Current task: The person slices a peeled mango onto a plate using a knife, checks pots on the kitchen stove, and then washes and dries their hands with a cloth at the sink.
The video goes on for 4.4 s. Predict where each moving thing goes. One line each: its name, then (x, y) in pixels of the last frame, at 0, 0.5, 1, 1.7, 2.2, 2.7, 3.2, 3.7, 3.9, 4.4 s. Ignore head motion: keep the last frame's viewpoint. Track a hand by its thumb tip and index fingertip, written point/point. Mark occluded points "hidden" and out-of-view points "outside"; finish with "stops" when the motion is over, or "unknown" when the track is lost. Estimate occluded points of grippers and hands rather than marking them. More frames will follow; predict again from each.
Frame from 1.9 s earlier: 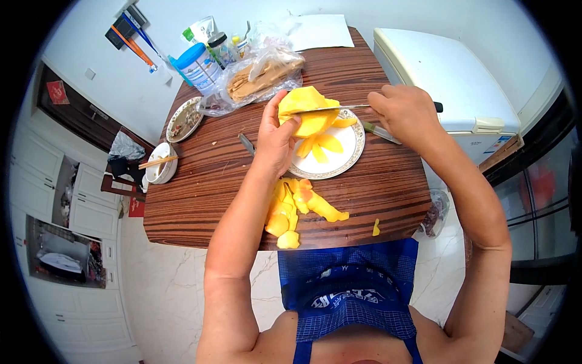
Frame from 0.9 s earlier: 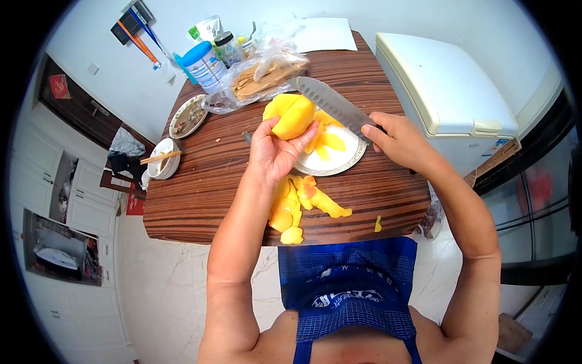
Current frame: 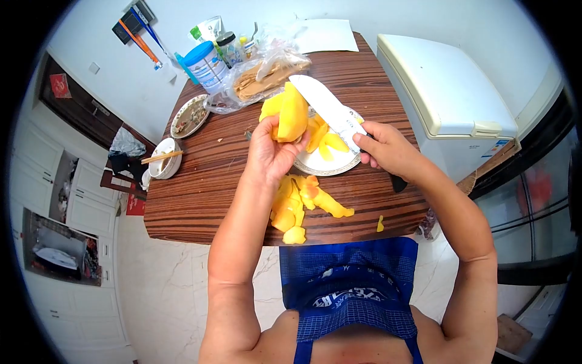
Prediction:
peeled yellow mango: (285, 114) (287, 109) (290, 113) (292, 116) (295, 121) (299, 123) (298, 120) (298, 121) (297, 122) (302, 128)
kitchen knife with black handle: (346, 126) (342, 128) (342, 127) (331, 127) (331, 132) (338, 137) (348, 117) (344, 140) (353, 131) (349, 144)
left hand: (278, 115)/(290, 110) (281, 115)/(289, 108) (293, 119)/(284, 104) (296, 120)/(287, 107) (298, 125)/(293, 111) (303, 126)/(298, 114) (299, 124)/(294, 116) (301, 124)/(302, 115) (298, 126)/(299, 116) (296, 128)/(301, 125)
right hand: (353, 137)/(351, 146) (348, 140)/(347, 146) (353, 138)/(357, 138) (341, 142)/(349, 140) (339, 141)/(348, 141) (343, 145)/(349, 154) (361, 132)/(366, 132) (367, 152)/(371, 151) (368, 150)/(373, 149) (375, 155)/(371, 149)

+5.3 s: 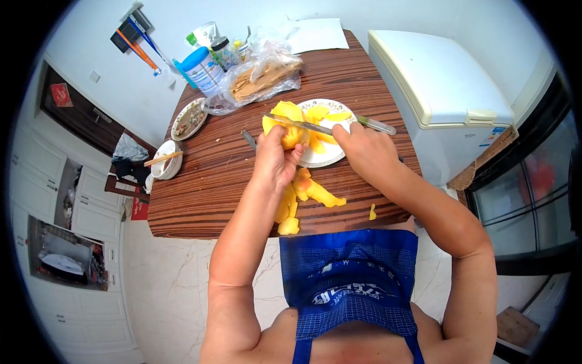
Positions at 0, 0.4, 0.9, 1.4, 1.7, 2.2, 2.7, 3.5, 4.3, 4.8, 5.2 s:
peeled yellow mango: (285, 125) (289, 126) (292, 131) (287, 132) (281, 131) (281, 134) (284, 136) (276, 139) (278, 142) (273, 135) (274, 134)
kitchen knife with black handle: (324, 130) (316, 125) (318, 125) (319, 129) (323, 133) (322, 135) (319, 128) (338, 138) (329, 148) (328, 144) (322, 152)
left hand: (282, 128)/(288, 125) (285, 129)/(292, 127) (289, 134)/(290, 127) (281, 136)/(289, 130) (273, 134)/(285, 130) (272, 136)/(287, 135) (275, 138)/(289, 135) (263, 143)/(285, 135) (266, 145)/(288, 138) (263, 139)/(278, 126) (264, 137)/(276, 126)
right hand: (347, 144)/(344, 136) (341, 139)/(336, 129) (341, 137)/(338, 131) (339, 140)/(336, 133) (345, 145)/(342, 138) (343, 148)/(342, 142) (334, 138)/(335, 132) (343, 145)/(350, 143) (335, 156)/(340, 152) (342, 159)/(348, 155) (346, 168)/(345, 161)

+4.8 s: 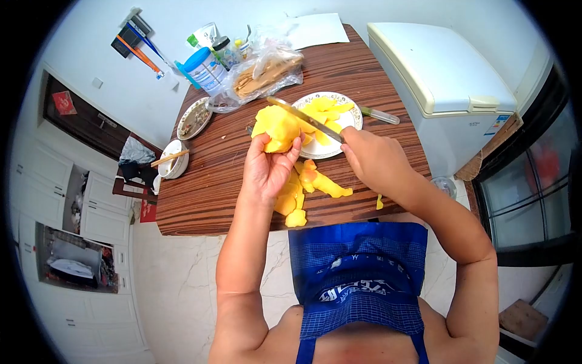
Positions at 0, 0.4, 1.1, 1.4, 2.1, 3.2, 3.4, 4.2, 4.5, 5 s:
peeled yellow mango: (276, 128) (277, 127) (277, 128) (282, 131) (283, 127) (280, 125) (281, 124) (283, 136) (290, 136) (291, 135)
kitchen knife with black handle: (331, 134) (326, 142) (325, 138) (326, 134) (322, 130) (327, 134) (327, 133) (342, 136) (339, 144) (336, 140)
left hand: (267, 132)/(281, 119) (268, 131)/(280, 120) (273, 133)/(279, 124) (284, 134)/(282, 121) (284, 130)/(282, 117) (280, 128)/(279, 117) (282, 124)/(282, 114) (275, 138)/(292, 127) (281, 138)/(300, 131) (286, 139)/(303, 132)
right hand: (346, 148)/(352, 144) (351, 157)/(349, 150) (351, 154)/(348, 146) (347, 148)/(343, 140) (341, 141)/(339, 135) (342, 143)/(341, 138) (343, 140)/(342, 136) (358, 148)/(363, 142) (364, 153)/(363, 146) (364, 149)/(360, 142)

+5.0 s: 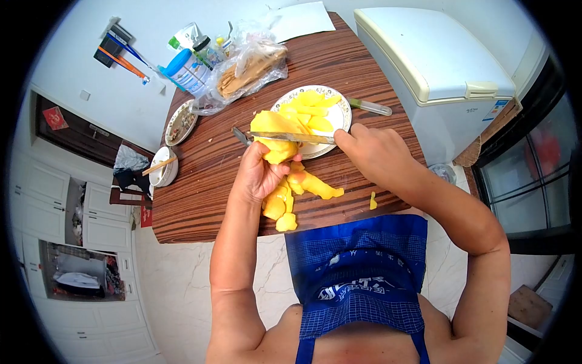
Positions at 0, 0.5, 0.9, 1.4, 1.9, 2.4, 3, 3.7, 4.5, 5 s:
peeled yellow mango: (275, 136) (274, 137) (276, 139) (286, 143) (284, 142) (276, 136) (260, 127) (280, 111) (297, 137) (277, 124)
kitchen knife with black handle: (322, 139) (324, 134) (322, 136) (311, 131) (318, 131) (323, 126) (333, 136) (331, 145) (320, 133) (319, 119)
left hand: (269, 141)/(287, 132) (262, 137)/(287, 128) (267, 139)/(290, 130) (279, 149)/(295, 135) (280, 145)/(290, 132) (272, 134)/(280, 122) (257, 132)/(258, 115) (279, 122)/(258, 106) (290, 131)/(291, 112) (272, 129)/(269, 108)
right hand: (353, 147)/(348, 140) (353, 143)/(352, 137) (352, 144)/(348, 138) (339, 138)/(333, 130) (340, 138)/(339, 133) (337, 133)/(339, 128) (339, 151)/(344, 151) (333, 159)/(333, 163) (321, 147)/(320, 149) (323, 136)/(322, 137)

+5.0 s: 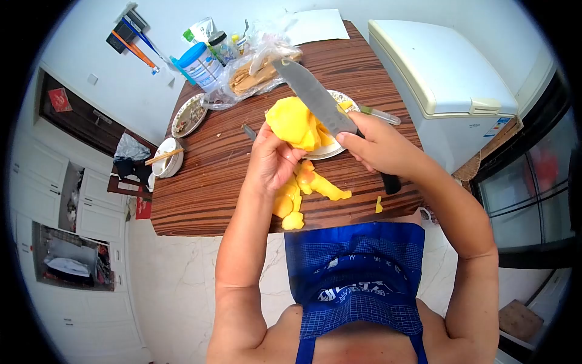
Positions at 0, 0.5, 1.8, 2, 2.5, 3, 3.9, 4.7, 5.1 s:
peeled yellow mango: (293, 123) (280, 130) (284, 128) (284, 128) (288, 130) (290, 130) (296, 134) (286, 134) (298, 138)
kitchen knife with black handle: (336, 121) (334, 138) (328, 149) (329, 147) (330, 143) (327, 138) (317, 135) (324, 136) (322, 130)
left hand: (288, 127)/(286, 107) (267, 124)/(282, 112) (264, 129)/(276, 116) (262, 129)/(276, 114) (265, 132)/(279, 113) (270, 129)/(284, 114) (288, 133)/(277, 121) (283, 134)/(277, 120) (294, 134)/(287, 118)
right hand: (340, 138)/(338, 139) (343, 154)/(350, 151) (356, 159)/(352, 153) (357, 157)/(355, 151) (357, 155)/(355, 148) (353, 150)/(349, 142) (337, 141)/(334, 135) (345, 145)/(345, 140) (340, 141)/(339, 134)

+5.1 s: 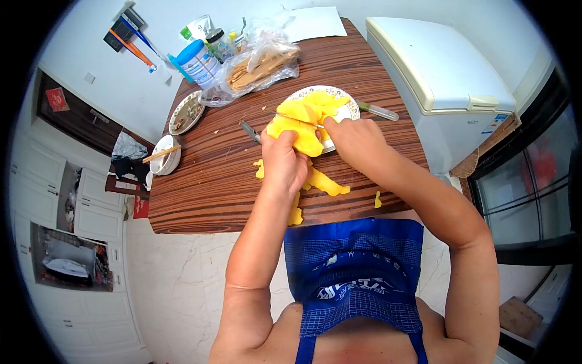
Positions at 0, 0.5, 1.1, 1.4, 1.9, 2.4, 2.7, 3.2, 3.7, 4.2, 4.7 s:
peeled yellow mango: (296, 134) (285, 135) (253, 127) (268, 124) (284, 112) (286, 106) stops
kitchen knife with black handle: (320, 126) (336, 125) (362, 124) (369, 120) (388, 111) (373, 127) (370, 134) (380, 138) (367, 141) (348, 134) (330, 132)
left hand: (293, 129)/(285, 113) (275, 130)/(280, 117) (245, 121)/(240, 111) (262, 116)/(251, 108) (279, 115)/(269, 106) (306, 138)/(290, 126) (321, 146)/(300, 134) (308, 140)/(299, 132) (304, 138)/(294, 136) (309, 143)/(299, 141) (297, 151)/(294, 141)
right hand: (339, 136)/(337, 130) (347, 136)/(354, 132) (375, 139)/(380, 133) (381, 138)/(388, 132) (399, 126)/(397, 120) (390, 136)/(379, 119) (385, 142)/(373, 128) (395, 147)/(382, 132) (380, 144)/(354, 124) (361, 130)/(336, 124) (366, 136)/(345, 130)

